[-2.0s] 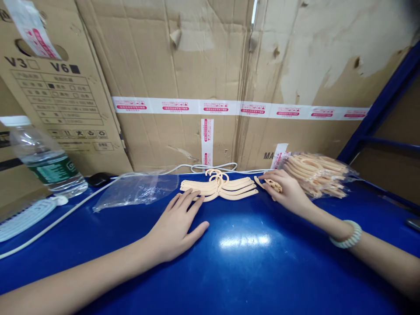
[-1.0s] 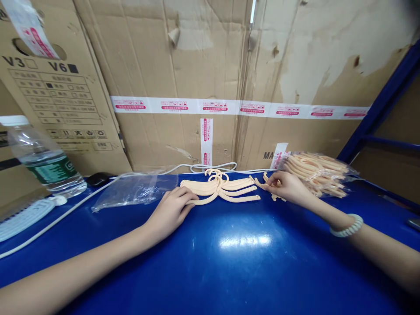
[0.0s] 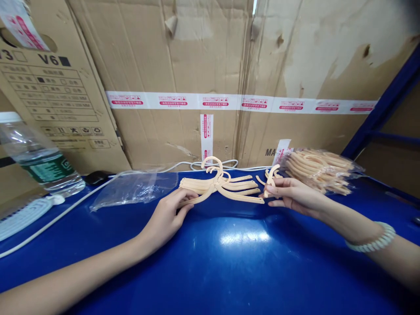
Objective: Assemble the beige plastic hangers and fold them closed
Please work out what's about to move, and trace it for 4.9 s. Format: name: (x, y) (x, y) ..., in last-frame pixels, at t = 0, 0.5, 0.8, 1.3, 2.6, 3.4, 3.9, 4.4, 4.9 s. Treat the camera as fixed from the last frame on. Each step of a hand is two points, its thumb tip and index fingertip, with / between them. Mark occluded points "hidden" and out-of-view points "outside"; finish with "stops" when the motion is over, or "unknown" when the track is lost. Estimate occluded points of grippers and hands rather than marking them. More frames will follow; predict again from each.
beige plastic hanger: (216, 186) (217, 189) (217, 190) (217, 183) (217, 222) (215, 211) stops
small beige hanger end hook: (270, 179) (268, 186) (266, 186) (276, 177) (284, 221) (275, 214) (281, 214) stops
left hand: (192, 203)/(197, 201) (192, 203)/(198, 202) (191, 204)/(198, 202) (193, 203)/(201, 200) (180, 227)/(181, 232) (179, 214)/(178, 222) (207, 246)/(212, 243) (207, 245)/(217, 245) (207, 245)/(217, 245)
right hand: (265, 190)/(267, 190) (259, 194)/(264, 197) (258, 196)/(266, 198) (261, 188)/(268, 191) (278, 218)/(277, 214) (265, 216)/(274, 216) (267, 183)/(268, 187) (279, 171)/(282, 176) (263, 188)/(262, 189)

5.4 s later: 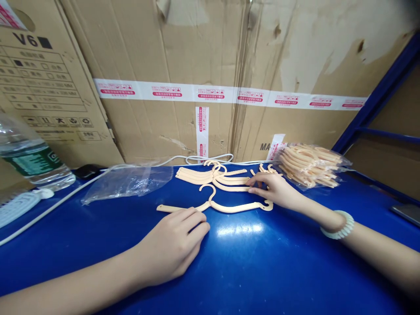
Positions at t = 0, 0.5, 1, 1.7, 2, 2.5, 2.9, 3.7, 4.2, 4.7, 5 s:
beige plastic hanger: (214, 181) (214, 182) (223, 157) (207, 189) (207, 195) (207, 196) (206, 196) (208, 204) (208, 203) (210, 204) (207, 192)
small beige hanger end hook: hidden hidden hidden hidden (264, 176) (285, 156) (279, 178) (268, 189) (268, 189) (271, 188) (277, 187)
left hand: (201, 235)/(210, 234) (200, 234)/(215, 226) (185, 186)/(188, 170) (180, 208)/(190, 207) (180, 212)/(193, 211) (180, 212)/(194, 208) (180, 211)/(192, 208) (179, 213)/(193, 210) stops
right hand: (247, 189)/(246, 187) (245, 189)/(249, 190) (257, 182)/(266, 183) (264, 179)/(264, 179) (259, 179)/(260, 180) (271, 166)/(275, 170) (266, 195)/(264, 189) (261, 201)/(264, 203) (262, 203)/(265, 203) (260, 205)/(266, 205) (261, 200)/(265, 198)

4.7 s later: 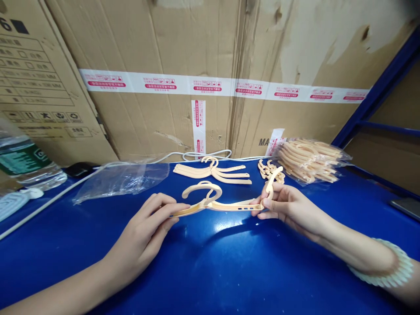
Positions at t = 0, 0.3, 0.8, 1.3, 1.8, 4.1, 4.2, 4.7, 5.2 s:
beige plastic hanger: (207, 202) (204, 190) (209, 203) (203, 207) (207, 206) stops
small beige hanger end hook: (270, 185) (277, 183) (280, 183) (268, 207) (271, 205) stops
left hand: (174, 215)/(191, 208) (174, 214)/(189, 206) (174, 221)/(183, 214) (172, 217)/(174, 222) (169, 216)/(176, 218) unknown
right hand: (258, 202)/(265, 202) (260, 197)/(264, 195) (278, 184)/(277, 181) (269, 208)/(274, 205) (272, 202)/(272, 195) (266, 186)/(264, 187) (266, 185)/(264, 186) (256, 178)/(254, 179) (244, 181)/(242, 180)

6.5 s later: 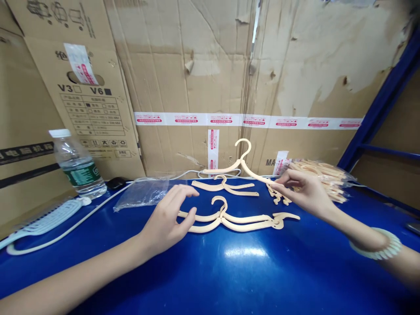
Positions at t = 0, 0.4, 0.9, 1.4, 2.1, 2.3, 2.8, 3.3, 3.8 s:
beige plastic hanger: (240, 162) (225, 199) (226, 209) (226, 208) (218, 200) (217, 200) (219, 205) (223, 207) (224, 207)
small beige hanger end hook: hidden hidden hidden (278, 188) (292, 177) (280, 188) (271, 183) (279, 201) (276, 203)
left hand: (192, 206)/(199, 198) (196, 221)/(209, 214) (199, 227)/(210, 220) (200, 224)/(210, 220) (195, 221)/(204, 216) stops
right hand: (271, 186)/(279, 189) (266, 215)/(274, 217) (286, 191)/(283, 192) (278, 191)/(275, 196) (295, 177)/(290, 176) (282, 185)/(279, 186) (272, 197)/(273, 192) (268, 210)/(268, 210) (269, 212)/(271, 216)

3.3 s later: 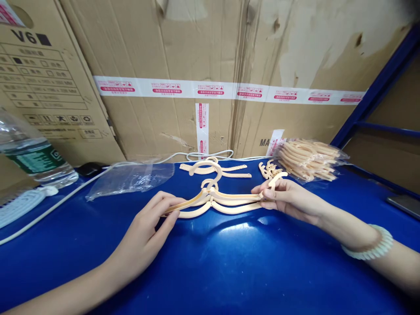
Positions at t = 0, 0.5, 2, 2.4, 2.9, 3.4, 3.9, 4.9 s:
beige plastic hanger: (210, 192) (211, 193) (209, 188) (205, 185) (212, 200) (213, 210) (212, 205) (212, 206)
small beige hanger end hook: (274, 182) (270, 184) (281, 182) (290, 178) (293, 183) (277, 207) (274, 201) (281, 208)
left hand: (179, 209)/(192, 202) (178, 210)/(190, 203) (181, 215)/(192, 204) (180, 220)/(191, 213) (173, 220)/(179, 220) (171, 221)/(178, 226) (175, 216)/(180, 219) (179, 227)/(170, 243)
right hand: (262, 193)/(261, 192) (262, 195)/(263, 198) (262, 198)/(267, 198) (266, 189)/(265, 189) (290, 179)/(285, 179) (277, 206)/(279, 205) (274, 200)/(276, 197) (274, 176)/(304, 180)

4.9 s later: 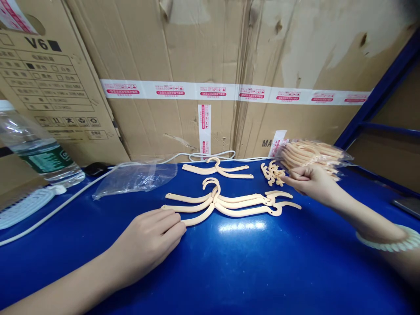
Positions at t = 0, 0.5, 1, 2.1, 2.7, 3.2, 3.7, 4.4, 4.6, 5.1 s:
beige plastic hanger: (217, 171) (217, 171) (216, 170) (220, 168) (216, 195) (216, 198) (210, 196) (208, 193) (210, 195) (210, 197)
small beige hanger end hook: hidden hidden hidden hidden hidden (272, 173) (270, 161) (272, 164) (282, 172) (274, 184)
left hand: (182, 226)/(173, 242) (187, 237)/(195, 239) (188, 240)/(196, 243) (173, 205)/(180, 179) (182, 213)/(195, 208) (186, 215)/(196, 209) (184, 211)/(193, 206) (183, 208)/(190, 203) stops
right hand: (276, 177)/(307, 181) (275, 170)/(276, 179) (246, 177)/(241, 174) (262, 196)/(261, 198) (281, 171)/(278, 172) (270, 178)/(266, 175) (279, 160)/(270, 160) (267, 186)/(266, 181) (266, 194)/(265, 190) (265, 196)/(268, 198)

